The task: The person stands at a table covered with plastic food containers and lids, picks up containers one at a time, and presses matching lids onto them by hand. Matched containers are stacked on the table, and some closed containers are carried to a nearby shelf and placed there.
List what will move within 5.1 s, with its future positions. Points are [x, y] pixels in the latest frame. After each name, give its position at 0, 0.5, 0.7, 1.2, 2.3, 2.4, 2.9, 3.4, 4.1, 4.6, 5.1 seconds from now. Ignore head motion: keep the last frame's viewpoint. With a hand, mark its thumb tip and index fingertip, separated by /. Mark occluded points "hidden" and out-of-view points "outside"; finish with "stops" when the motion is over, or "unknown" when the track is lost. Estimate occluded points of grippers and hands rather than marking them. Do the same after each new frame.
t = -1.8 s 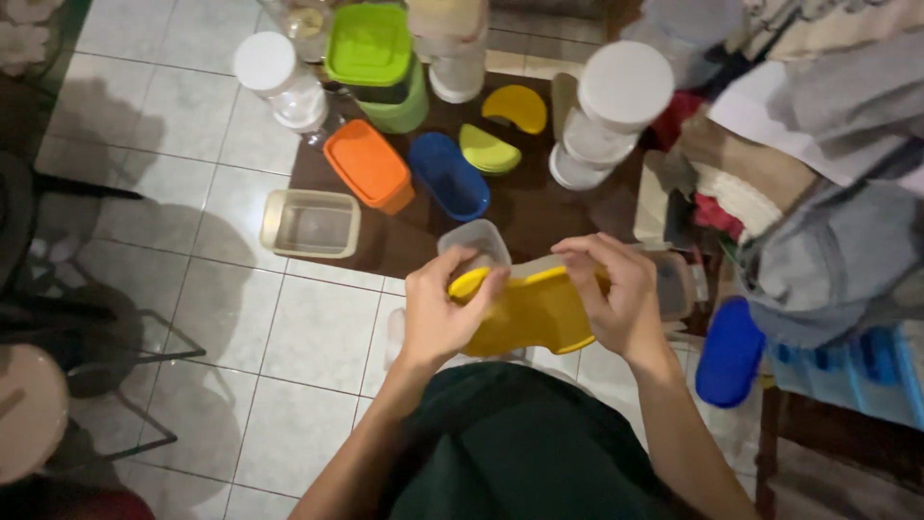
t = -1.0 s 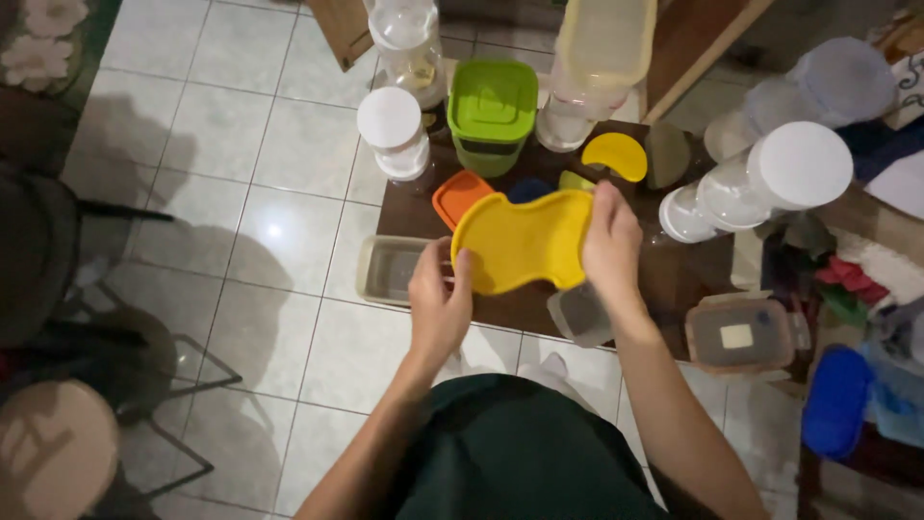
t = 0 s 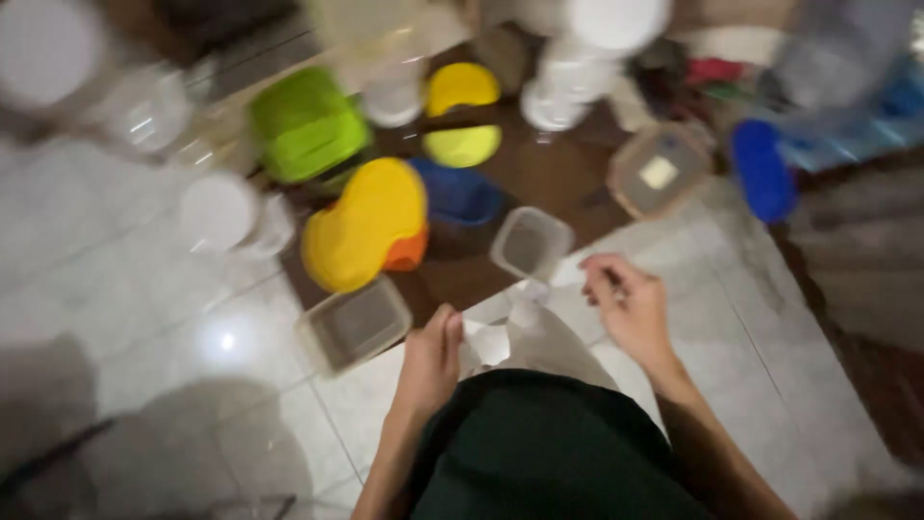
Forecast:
blue oval lid: [761, 170] [761, 170] [764, 174] [786, 206] [401, 376] [392, 367] [406, 301] [477, 271] [799, 267] [823, 251] [714, 226]
translucent blue oval container: [459, 192] [459, 192] [459, 192] [459, 192] [458, 185] [461, 185] [537, 168] [590, 226] [739, 261] [791, 245] [721, 220]
left hand: [458, 317]/[457, 327] [683, 273]/[680, 266] [686, 271]/[677, 262] [693, 283]/[677, 275] [416, 374]/[385, 339] [412, 366]/[374, 335] [439, 314]/[389, 270] [516, 296]/[431, 224] [786, 310]/[717, 208] [840, 274]/[749, 194] [658, 250]/[671, 227]
right hand: [591, 269]/[584, 268] [725, 269]/[703, 263] [768, 212]/[751, 222] [784, 253]/[774, 249] [494, 187]/[500, 175] [498, 181]/[504, 170] [564, 149]/[577, 133] [647, 159]/[612, 156] [772, 273]/[724, 175] [806, 247]/[770, 161] [759, 165]/[716, 140]

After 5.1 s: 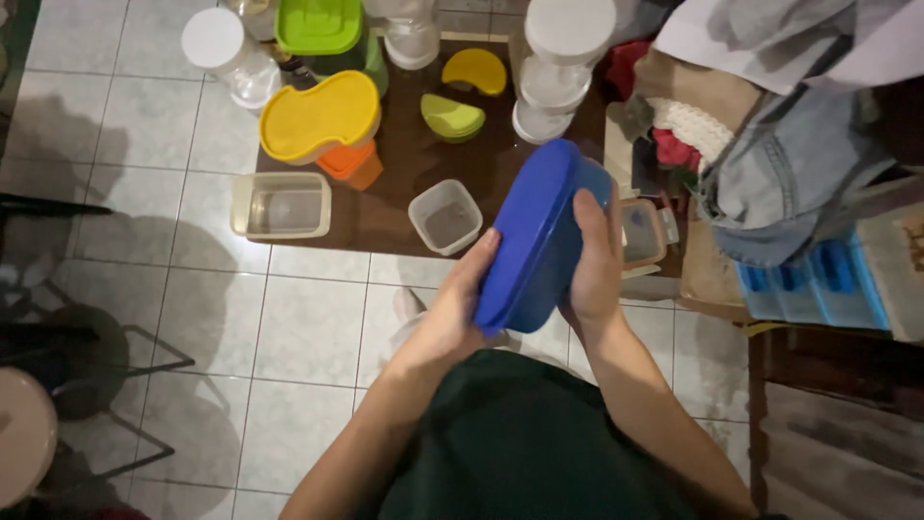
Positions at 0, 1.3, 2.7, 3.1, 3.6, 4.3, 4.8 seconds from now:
blue oval lid: [523, 231] [442, 301] [492, 254] [431, 222] [362, 159] [294, 92] [305, 100]
translucent blue oval container: [560, 253] [451, 271] [486, 287] [435, 257] [371, 197] [303, 130] [318, 135]
left hand: [486, 241]/[522, 240] [431, 323]/[434, 254] [346, 218]/[421, 220] [308, 209]/[364, 214] [313, 215]/[282, 134] [224, 88]/[196, 47] [249, 107]/[213, 66]
right hand: [583, 197]/[575, 167] [447, 333]/[470, 243] [524, 201]/[482, 206] [442, 287]/[454, 210] [374, 213]/[344, 135] [292, 127]/[293, 64] [304, 135]/[299, 68]

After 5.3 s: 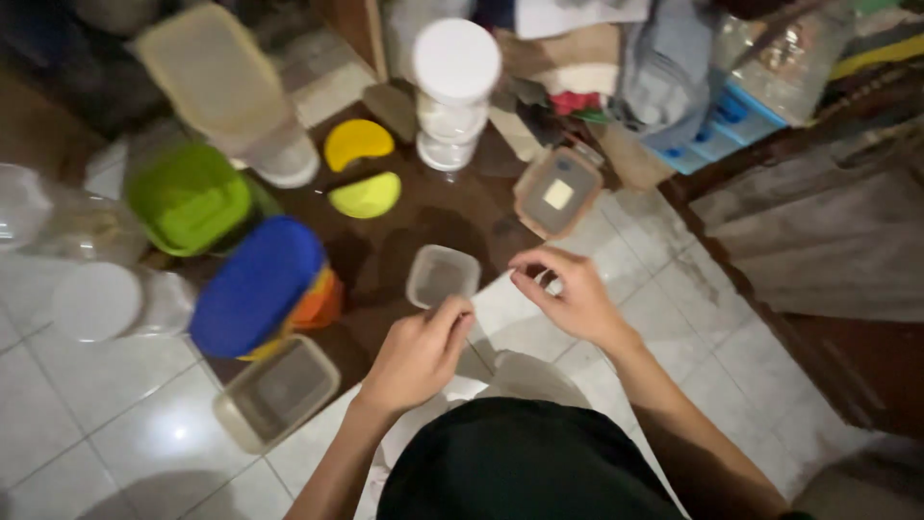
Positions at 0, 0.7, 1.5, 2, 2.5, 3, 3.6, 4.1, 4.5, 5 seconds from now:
light green square lid: hidden hidden [609, 282] [483, 361] [443, 369] [517, 343] [518, 349] [454, 388] [422, 406] [405, 337]
tall frosted square container: [442, 277] [442, 277] [442, 277] [442, 277] [442, 277] [442, 277] [451, 351] [402, 447] [393, 438] [429, 399]
left hand: [468, 324]/[464, 319] [559, 381]/[551, 369] [534, 409]/[528, 409] [270, 448]/[275, 454] [243, 438]/[225, 451] [439, 345]/[426, 257] [462, 398]/[420, 308] [444, 466]/[383, 413] [430, 480]/[364, 422] [415, 389]/[356, 319]
right hand: [518, 281]/[513, 268] [554, 137]/[566, 119] [639, 281]/[642, 267] [514, 337]/[509, 320] [476, 351]/[475, 337] [555, 336]/[559, 324] [551, 334]/[549, 309] [457, 364]/[437, 342] [445, 374]/[427, 353] [440, 412]/[442, 292]

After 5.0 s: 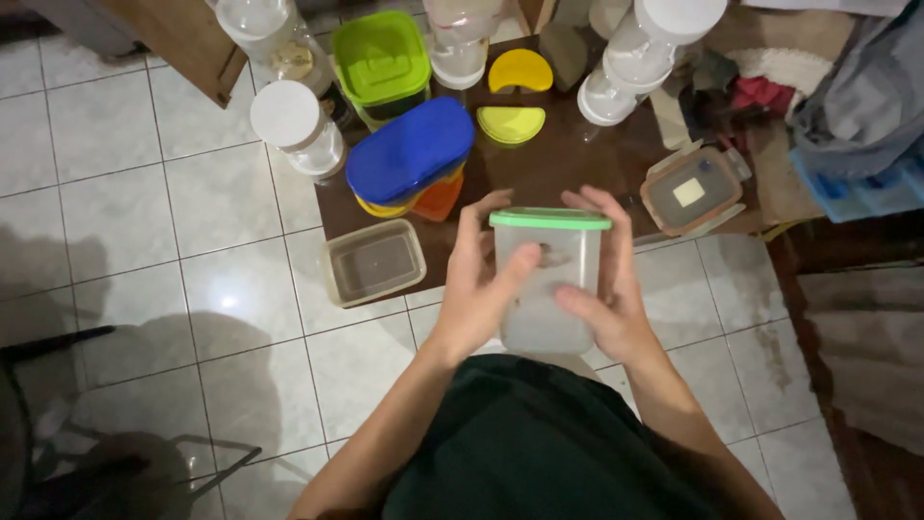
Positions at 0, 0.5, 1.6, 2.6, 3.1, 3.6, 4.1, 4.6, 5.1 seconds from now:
light green square lid: [550, 220] [598, 184] [597, 212] [570, 248] [550, 194] [544, 173] [536, 180] [521, 216] [525, 207]
tall frosted square container: [547, 285] [595, 265] [581, 295] [572, 327] [561, 275] [584, 246] [546, 262] [513, 290] [521, 282]
left hand: [549, 263]/[506, 193] [601, 336]/[540, 177] [597, 380]/[539, 205] [547, 266]/[546, 245] [584, 367]/[507, 185] [600, 343]/[484, 175] [534, 341]/[490, 164] [505, 368]/[492, 206] [502, 353]/[480, 207]
right hand: [561, 293]/[595, 197] [641, 250]/[602, 182] [623, 218]/[597, 198] [586, 273]/[567, 237] [589, 357]/[592, 176] [631, 316]/[617, 184] [564, 340]/[591, 169] [533, 348]/[542, 204] [534, 348]/[572, 189]

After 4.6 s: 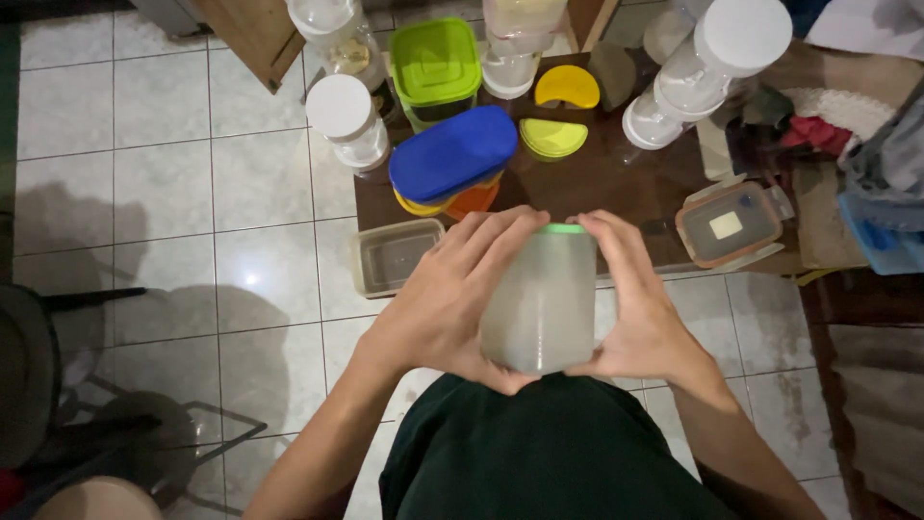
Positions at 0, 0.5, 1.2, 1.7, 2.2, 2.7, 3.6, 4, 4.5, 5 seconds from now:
light green square lid: [560, 228] [565, 220] [560, 199] stops
tall frosted square container: [540, 300] [548, 294] [553, 228] [549, 213] stops
rectangular clip lid with orange rim: [726, 224] [726, 224] [726, 224] [726, 224] [724, 226] [733, 212] [681, 186] [706, 204] [668, 210] [491, 313]
left hand: [527, 374]/[536, 214] [524, 360]/[522, 215] [568, 273]/[548, 217] [625, 276]/[626, 268] [698, 203]/[696, 192] [791, 187]/[792, 165] [654, 202]/[655, 186] [668, 212]/[671, 186] [598, 219]/[602, 205] [424, 342]/[414, 327]
right hand: [555, 360]/[582, 219] [556, 360]/[614, 208] [554, 236]/[589, 172] [677, 239]/[696, 220] [741, 259]/[726, 265] [701, 247]/[695, 254] [689, 196]/[678, 192] [729, 207]/[714, 181] [752, 185]/[711, 163] [524, 270]/[484, 247]

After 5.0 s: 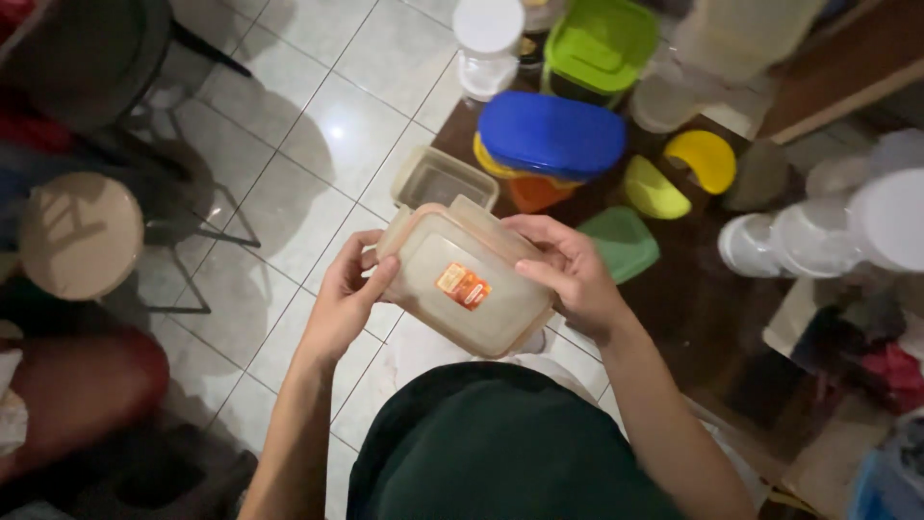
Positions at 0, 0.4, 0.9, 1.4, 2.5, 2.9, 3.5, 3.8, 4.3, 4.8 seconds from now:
rectangular clip lid with orange rim: [463, 282] [417, 206] [440, 182] [446, 190] [358, 115] [375, 100] [372, 116] [373, 119] [418, 172] [551, 342]
clear beige rectangular container: [445, 185] [445, 185] [445, 185] [446, 196] [348, 146] [359, 121] [350, 122] [352, 121] [399, 168] [523, 310]
left hand: [393, 261]/[396, 244] [357, 202]/[352, 192] [394, 172]/[381, 166] [402, 183]/[391, 184] [277, 123]/[292, 48] [316, 86]/[307, 29] [351, 136]/[335, 18] [350, 130]/[344, 25] [351, 106]/[427, 74] [523, 324]/[580, 235]
right hand: [518, 268]/[501, 223] [474, 228]/[483, 206] [482, 208]/[501, 204] [486, 206]/[502, 205] [434, 162]/[424, 162] [444, 180]/[428, 182] [345, 164]/[414, 83] [344, 159]/[412, 73] [375, 265]/[485, 139] [474, 374]/[622, 275]

